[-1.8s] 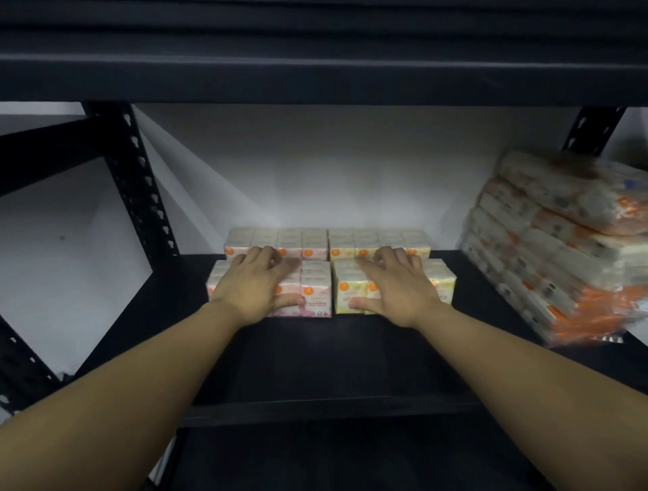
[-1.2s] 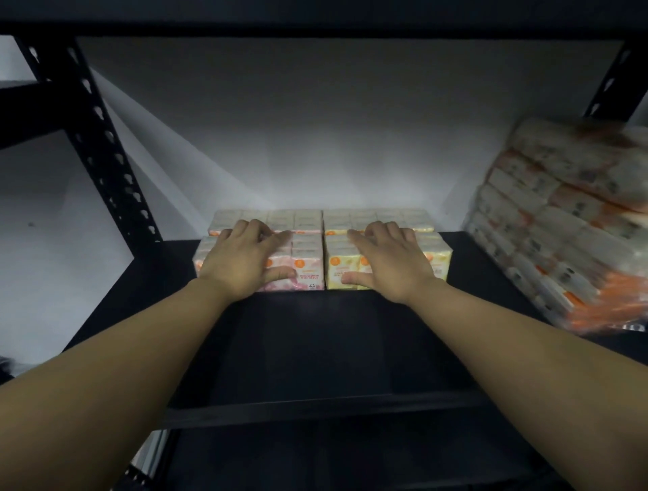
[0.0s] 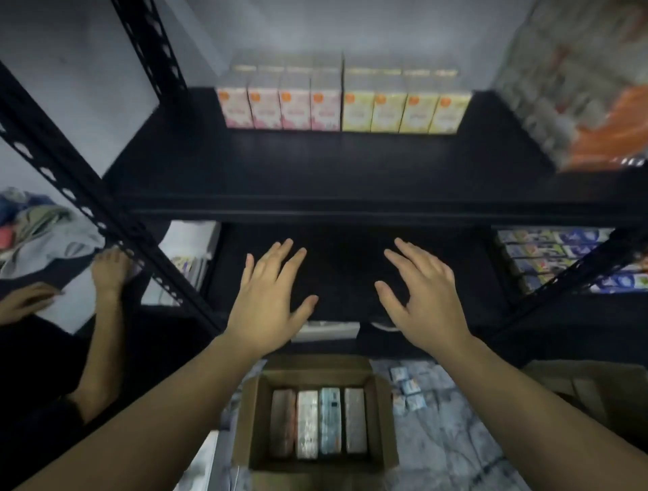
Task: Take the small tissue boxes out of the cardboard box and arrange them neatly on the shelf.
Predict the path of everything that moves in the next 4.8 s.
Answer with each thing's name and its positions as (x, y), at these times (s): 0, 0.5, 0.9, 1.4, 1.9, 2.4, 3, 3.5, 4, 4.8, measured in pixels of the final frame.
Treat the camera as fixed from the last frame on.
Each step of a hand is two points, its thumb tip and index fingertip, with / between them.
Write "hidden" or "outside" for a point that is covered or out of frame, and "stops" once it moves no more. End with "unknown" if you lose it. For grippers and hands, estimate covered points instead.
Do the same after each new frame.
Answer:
pink tissue multipack: (282, 422) (282, 422) (282, 422) (285, 422) (283, 422) (282, 433) (285, 442) (289, 413) (316, 366) (241, 155)
yellow tissue multipack: (307, 423) (307, 423) (307, 423) (307, 423) (307, 426) (307, 437) (314, 439) (340, 397) (395, 324) (469, 152)
left hand: (316, 295)/(303, 249) (309, 414)/(295, 398) (295, 430)/(285, 413) (289, 402)/(287, 385) (295, 408)/(292, 395) (284, 438)/(288, 408) (286, 455)/(286, 425) (291, 436)/(285, 402) (312, 374)/(286, 334) (236, 90)/(206, 57)
right hand: (381, 282)/(387, 253) (368, 413)/(374, 399) (335, 424)/(340, 411) (309, 407)/(313, 386) (304, 416)/(311, 405) (300, 432)/(309, 407) (311, 449)/(320, 421) (339, 413)/(352, 387) (406, 343)/(426, 295) (467, 97)/(535, 15)

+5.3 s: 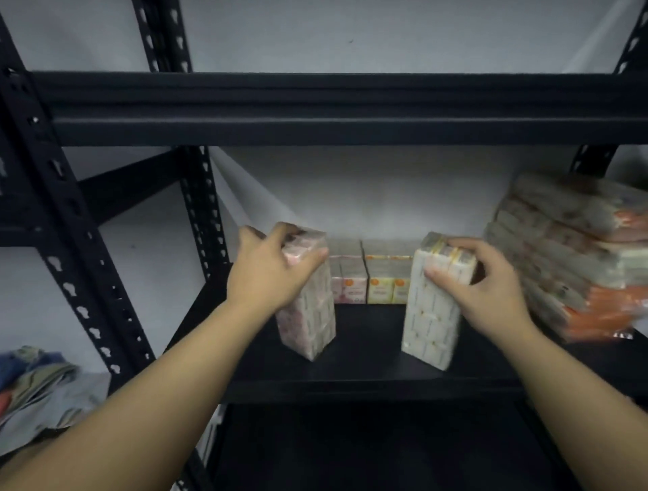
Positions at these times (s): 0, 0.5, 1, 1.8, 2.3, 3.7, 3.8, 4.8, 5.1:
pink tissue multipack: (306, 297) (320, 290) (318, 289) (322, 293) (268, 307) (264, 325) stops
yellow tissue multipack: (437, 301) (449, 299) (465, 303) (441, 332) (448, 330) (452, 341) (453, 345) (449, 349) (447, 321)
left hand: (327, 248)/(300, 227) (341, 260)/(293, 230) (319, 266)/(295, 236) (348, 258)/(314, 225) (228, 278)/(209, 285) (431, 317)/(404, 294) (436, 319)/(408, 300) (412, 318)/(394, 326) (425, 316)/(398, 302)
right hand: (430, 271)/(448, 241) (450, 279)/(462, 233) (467, 283)/(476, 247) (457, 340)/(474, 287) (363, 326)/(367, 295) (460, 341)/(471, 335) (462, 337)/(469, 331) (464, 325)/(467, 320) (467, 316)/(486, 303)

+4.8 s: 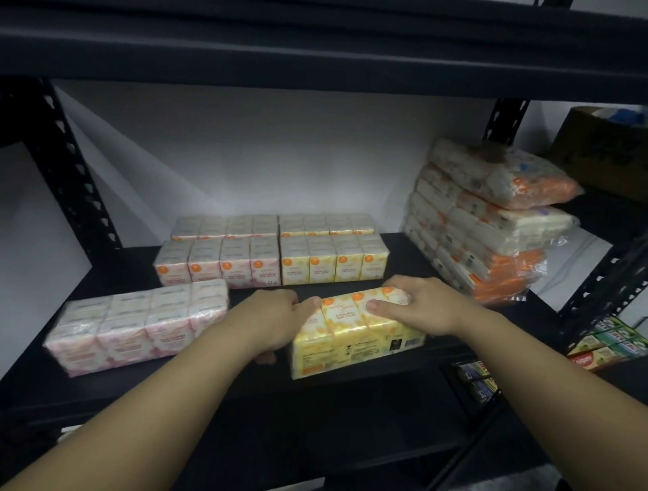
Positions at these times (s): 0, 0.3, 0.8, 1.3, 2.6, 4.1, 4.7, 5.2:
pink tissue multipack: (140, 326) (140, 326) (140, 326) (140, 326) (154, 323) (106, 366) (156, 344) (191, 318)
yellow tissue multipack: (356, 330) (354, 302) (350, 295) (342, 283) stops
left hand: (318, 300)/(302, 310) (330, 298)/(307, 283) (318, 305)/(303, 277) (310, 292)/(296, 268) (120, 317)/(111, 289) (74, 380)/(67, 345) (123, 369)/(113, 324) (202, 331)/(187, 280)
right hand: (369, 304)/(378, 297) (372, 295)/(394, 278) (370, 306)/(398, 281) (362, 292)/(387, 269) (200, 307)/(206, 273) (117, 325)/(113, 300) (177, 337)/(188, 301) (239, 315)/(239, 284)

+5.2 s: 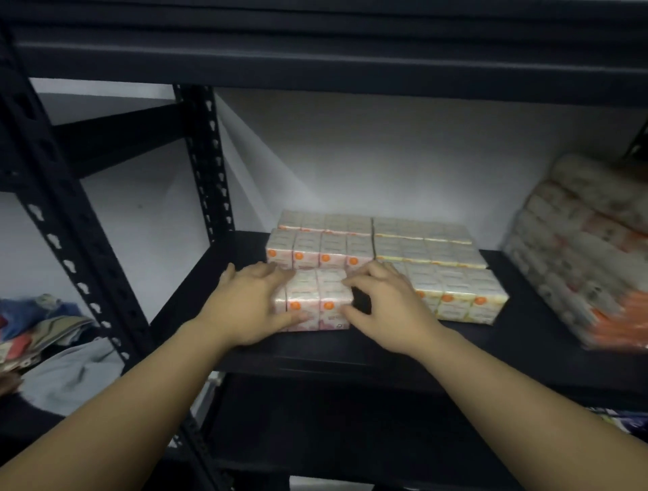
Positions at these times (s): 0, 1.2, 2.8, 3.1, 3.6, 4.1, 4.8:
pink tissue multipack: (296, 300) (315, 279) (293, 264) stops
yellow tissue multipack: (443, 291) (435, 287) (431, 275) stops
left hand: (309, 312)/(295, 265) (354, 285)/(349, 243) outside outside outside outside outside
right hand: (341, 304)/(341, 276) (402, 290)/(410, 250) outside outside unknown

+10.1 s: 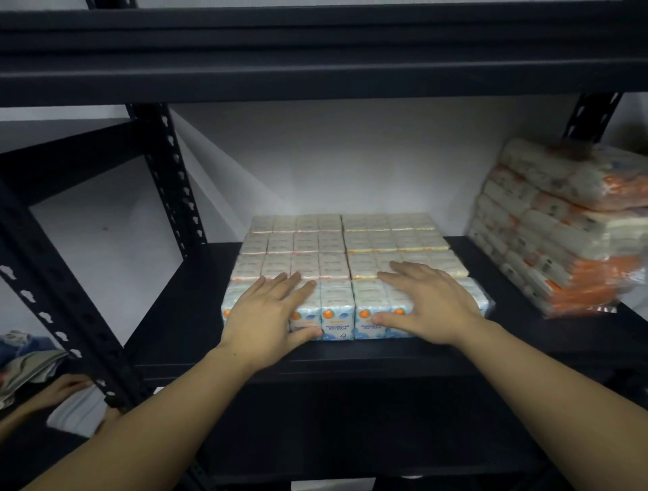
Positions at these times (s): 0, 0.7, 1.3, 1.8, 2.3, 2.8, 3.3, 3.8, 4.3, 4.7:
pink tissue multipack: (293, 243) (293, 243) (293, 243) (293, 243) (293, 243) (293, 243) (292, 238) (306, 237) (323, 236) (320, 236)
yellow tissue multipack: (396, 240) (396, 240) (396, 240) (396, 240) (396, 240) (396, 240) (396, 240) (405, 239) (421, 237) (420, 237)
pink tissue multipack: (291, 266) (291, 266) (290, 266) (324, 266) (333, 265) stops
yellow tissue multipack: (406, 262) (406, 262) (401, 262) (438, 262) (450, 261) stops
blue tissue multipack: (290, 309) (292, 307) (289, 310) (326, 310) (337, 309) stops
blue tissue multipack: (422, 307) (420, 306) (418, 304) (457, 305) (469, 304) stops
pink tissue multipack: (296, 223) (296, 223) (296, 223) (296, 223) (296, 223) (296, 223) (296, 222) (307, 222) (325, 221) (322, 221)
yellow tissue multipack: (389, 221) (389, 221) (389, 221) (389, 221) (389, 221) (389, 221) (389, 221) (397, 221) (411, 220) (412, 219)
left hand: (322, 328)/(312, 279) (312, 319)/(299, 259) (270, 292)/(256, 265) (301, 289)/(285, 260) (297, 277)/(283, 256) (265, 248)/(253, 238) (283, 234)/(272, 225) (291, 230)/(284, 226) (294, 210)/(306, 228) (274, 211)/(303, 228)
right hand: (374, 317)/(379, 270) (374, 315)/(388, 257) (313, 314)/(335, 258) (350, 313)/(365, 258) (358, 295)/(370, 249) (328, 267)/(352, 239) (328, 267)/(351, 239) (327, 265)/(356, 235) stops

